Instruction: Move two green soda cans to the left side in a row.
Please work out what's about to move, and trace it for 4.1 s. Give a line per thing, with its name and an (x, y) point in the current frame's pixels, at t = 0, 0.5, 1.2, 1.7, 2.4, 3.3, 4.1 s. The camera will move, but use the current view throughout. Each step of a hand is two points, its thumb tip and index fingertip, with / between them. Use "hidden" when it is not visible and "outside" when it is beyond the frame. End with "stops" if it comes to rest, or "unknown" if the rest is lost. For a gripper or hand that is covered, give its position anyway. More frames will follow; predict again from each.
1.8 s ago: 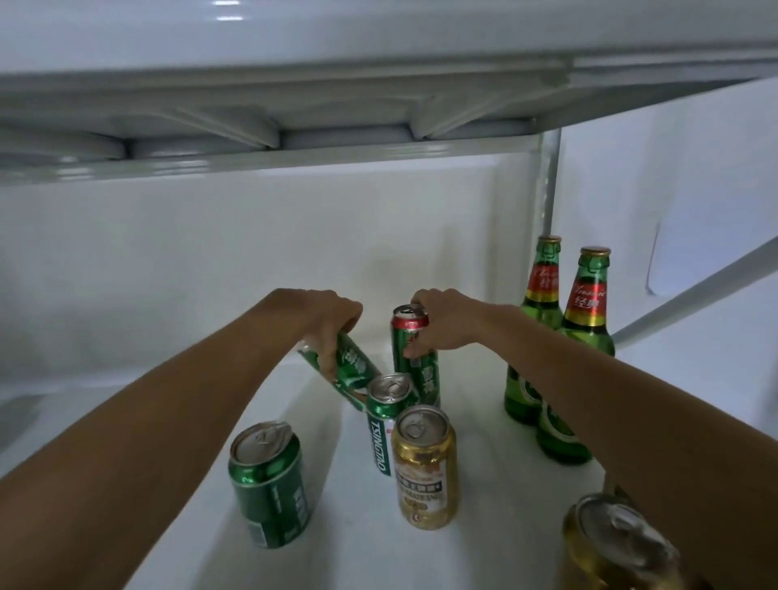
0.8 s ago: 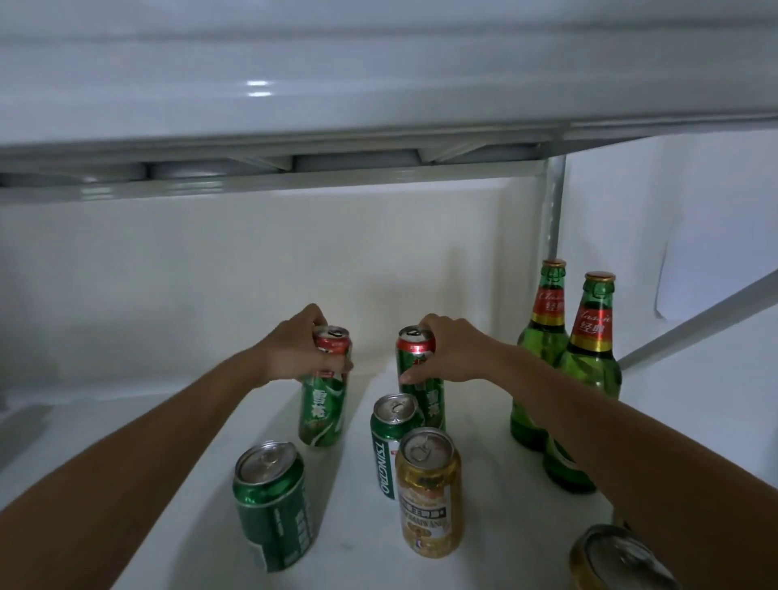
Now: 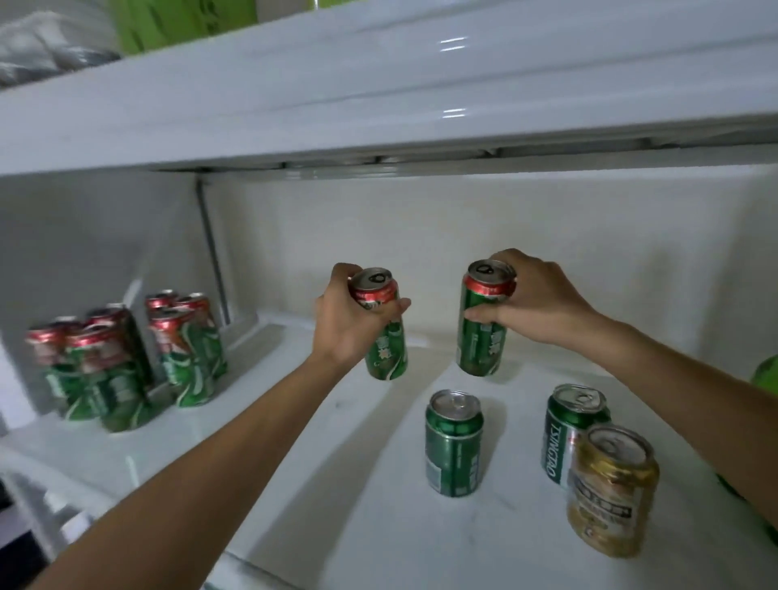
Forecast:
tall green can with red top: (381, 325) (201, 369) (146, 396) (125, 388) (150, 380) (156, 381) (155, 376)
tall green can with red top: (484, 319) (300, 344) (225, 375) (210, 384) (212, 376) (216, 374) hidden
left hand: (408, 300)/(366, 276) (219, 331)/(169, 307) (159, 351)/(116, 331) (134, 349)/(100, 326) (153, 354)/(130, 322) (141, 356)/(137, 307) (144, 335)/(172, 316)
right hand: (465, 316)/(481, 273) (265, 344)/(281, 304) (181, 370)/(206, 334) (158, 373)/(189, 338) (162, 365)/(184, 330) (166, 363)/(181, 329) (228, 345)/(241, 305)

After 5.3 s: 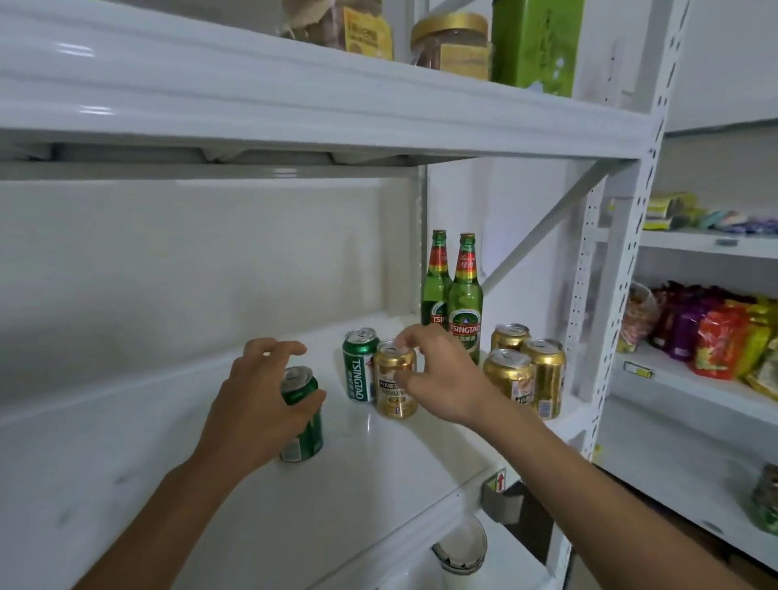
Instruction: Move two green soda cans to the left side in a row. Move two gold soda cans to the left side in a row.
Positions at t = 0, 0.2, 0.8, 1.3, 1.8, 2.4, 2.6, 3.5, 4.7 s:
short green can: (300, 415) (300, 415) (299, 413) (85, 454) outside outside stops
short green Tsingtao can: (361, 365) (361, 365) (356, 367) (213, 409) (83, 438) stops
gold can: (395, 381) (395, 381) (395, 381) (395, 381) (395, 381) (395, 381) (395, 381) (399, 377) outside
gold can: (508, 383) (508, 383) (508, 383) (508, 383) (508, 383) (508, 383) (508, 383) (503, 397) (101, 515)
left hand: (319, 389)/(305, 348) (329, 398)/(310, 355) (317, 407)/(292, 361) (118, 444)/(68, 391) (14, 451)/outside (80, 364)/(70, 318) (244, 319)/(250, 293) (419, 374)/(400, 336) (29, 550)/outside
right hand: (401, 376)/(396, 350) (381, 355)/(381, 322) (345, 373)/(349, 342) (200, 418)/(205, 391) (52, 445)/(64, 419) (145, 398)/(149, 360) (300, 335)/(293, 324) (511, 388)/(493, 356) (51, 540)/(63, 473)

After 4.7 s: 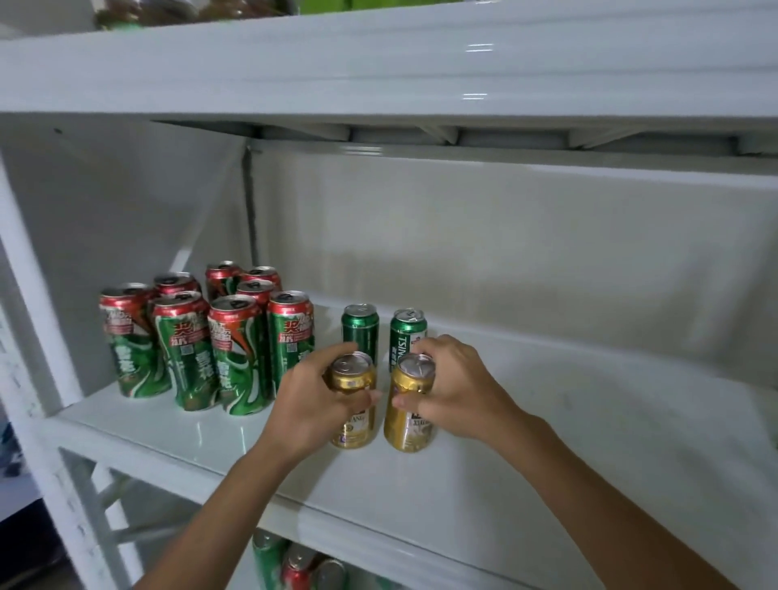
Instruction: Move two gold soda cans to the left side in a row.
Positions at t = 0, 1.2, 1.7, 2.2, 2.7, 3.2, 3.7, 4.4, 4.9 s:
gold can: (411, 403) hidden (407, 385) stops
gold can: outside outside outside (671, 446) (343, 448) (314, 433) hidden hidden hidden
gold can: outside outside outside outside (431, 456) (398, 437) hidden hidden hidden
left hand: (380, 397)/(358, 346) outside outside (697, 458)/(666, 371) (363, 435)/(343, 384) (336, 460)/(310, 403) (730, 365)/(752, 360) outside outside
right hand: (391, 400)/(404, 362) outside outside outside (401, 472)/(431, 409) (366, 462)/(416, 375) outside outside outside

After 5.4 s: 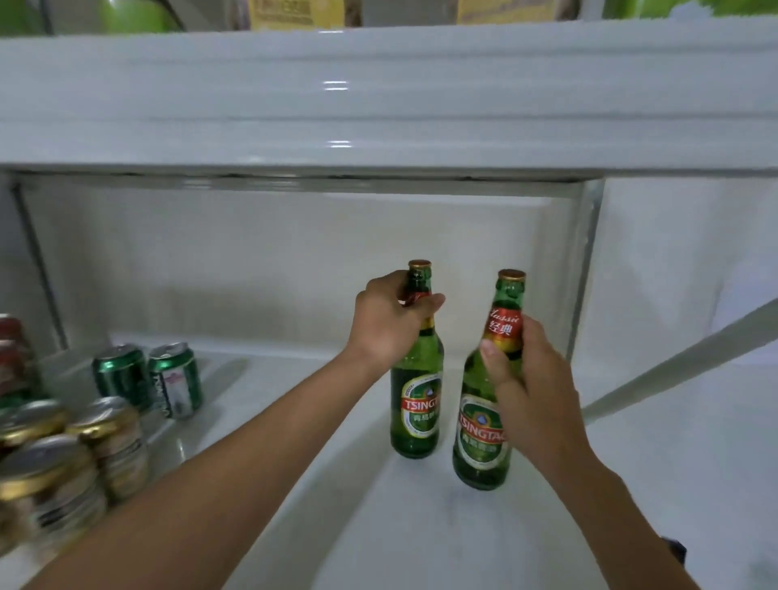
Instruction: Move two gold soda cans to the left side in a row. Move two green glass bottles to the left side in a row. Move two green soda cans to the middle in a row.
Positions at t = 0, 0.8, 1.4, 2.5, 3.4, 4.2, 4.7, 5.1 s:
short green can: (123, 377) (123, 377) (123, 377) (123, 377) (123, 377) (123, 377) (93, 386) (104, 387)
short green Tsingtao can: (175, 380) (175, 380) (175, 380) (175, 380) (175, 380) (175, 380) (153, 382) (149, 383)
green Tsingtao glass bottle: (417, 367) (252, 376) hidden hidden hidden (199, 367) stops
green Tsingtao glass bottle: (490, 387) (310, 385) hidden hidden (282, 371) stops
left hand: (438, 292)/(426, 296) (250, 304)/(249, 302) unknown
right hand: (484, 340)/(492, 325) (294, 340)/(306, 326) unknown

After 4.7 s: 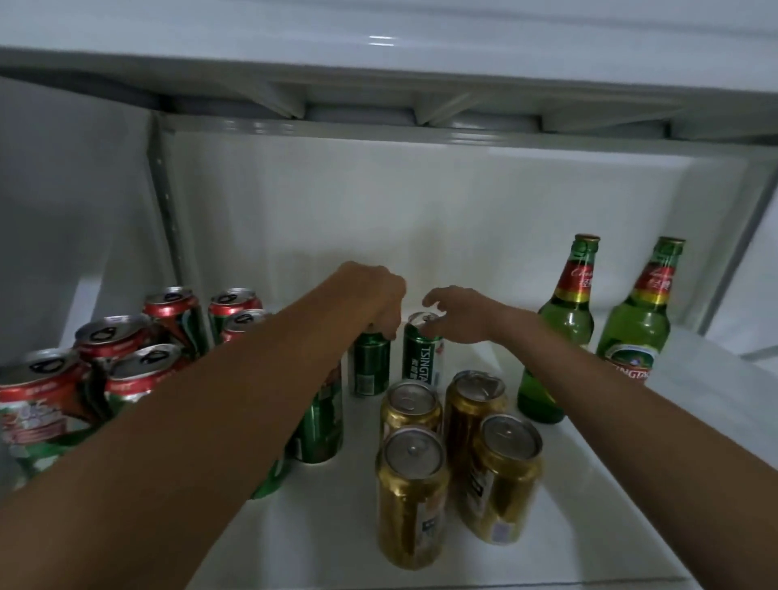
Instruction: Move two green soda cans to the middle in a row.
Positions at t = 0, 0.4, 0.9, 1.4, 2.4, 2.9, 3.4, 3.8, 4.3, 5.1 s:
short green can: (370, 359) (371, 359) (378, 358) (391, 356) (425, 341) stops
short green Tsingtao can: (422, 350) (423, 352) (426, 352) (432, 351) (457, 342) stops
gold can: (411, 411) (411, 411) (411, 411) (411, 411) (411, 411) (411, 411) (410, 414) (405, 409) (408, 399) (412, 395)
left hand: (398, 336)/(384, 305) (395, 350)/(375, 316) (397, 360)/(391, 314) (392, 352)/(400, 310) (436, 307)/(463, 269) (386, 390)/(445, 389) (451, 423)/(439, 390) (440, 399)/(429, 390) (439, 383)/(433, 370) (428, 385)/(423, 369)
right hand: (418, 329)/(425, 302) (409, 338)/(421, 312) (416, 338)/(419, 314) (423, 345)/(420, 308) (449, 308)/(443, 266) (480, 390)/(452, 369) (461, 401)/(445, 383) (451, 402)/(439, 377) (458, 392)/(426, 368) (458, 396)/(440, 359)

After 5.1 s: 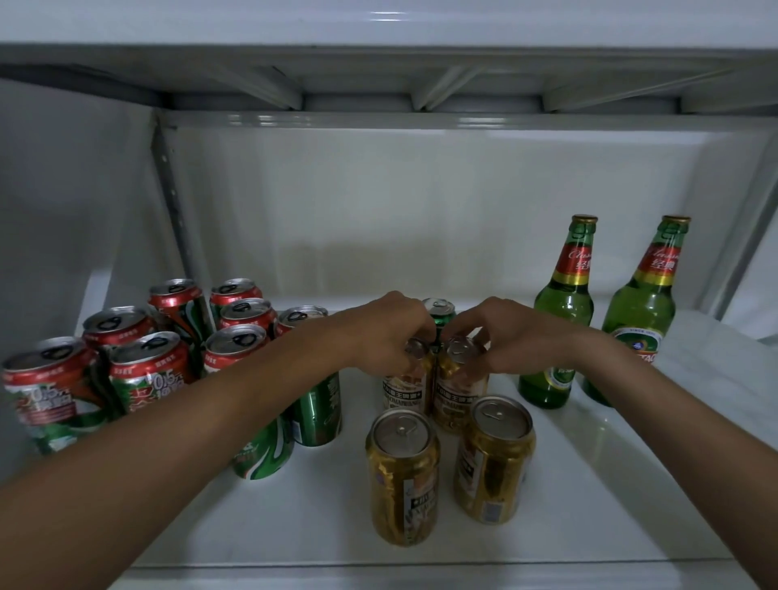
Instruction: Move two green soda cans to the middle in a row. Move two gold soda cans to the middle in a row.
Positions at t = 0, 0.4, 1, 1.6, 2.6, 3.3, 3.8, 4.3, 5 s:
tall green can with red top: (253, 408) (253, 408) (253, 408) (253, 408) (253, 408) (253, 408) (253, 408) (253, 408) (55, 442)
gold can: (407, 380) (404, 378) (404, 360) stops
gold can: (459, 384) (457, 379) (460, 363) stops
gold can: (404, 477) (404, 477) (404, 477) (402, 451) (416, 428) (415, 423) (414, 423) (404, 410) (404, 410)
gold can: (494, 460) (494, 460) (494, 460) (494, 447) (481, 424) (475, 425) (475, 423) (469, 418) (469, 418)
left hand: (424, 370)/(420, 354) (424, 367)/(423, 343) (446, 425)/(461, 387) (420, 459)/(438, 399) (442, 426)/(441, 370) (407, 417)/(426, 381) (399, 417)/(418, 380) (326, 375)/(345, 353) (68, 373)/(86, 331)
right hand: (451, 380)/(436, 344) (461, 371)/(428, 340) (509, 390)/(494, 363) (505, 463)/(473, 398) (471, 413)/(477, 376) (469, 428)/(479, 390) (475, 428)/(455, 382) (433, 398)/(426, 366) (141, 377)/(145, 346)

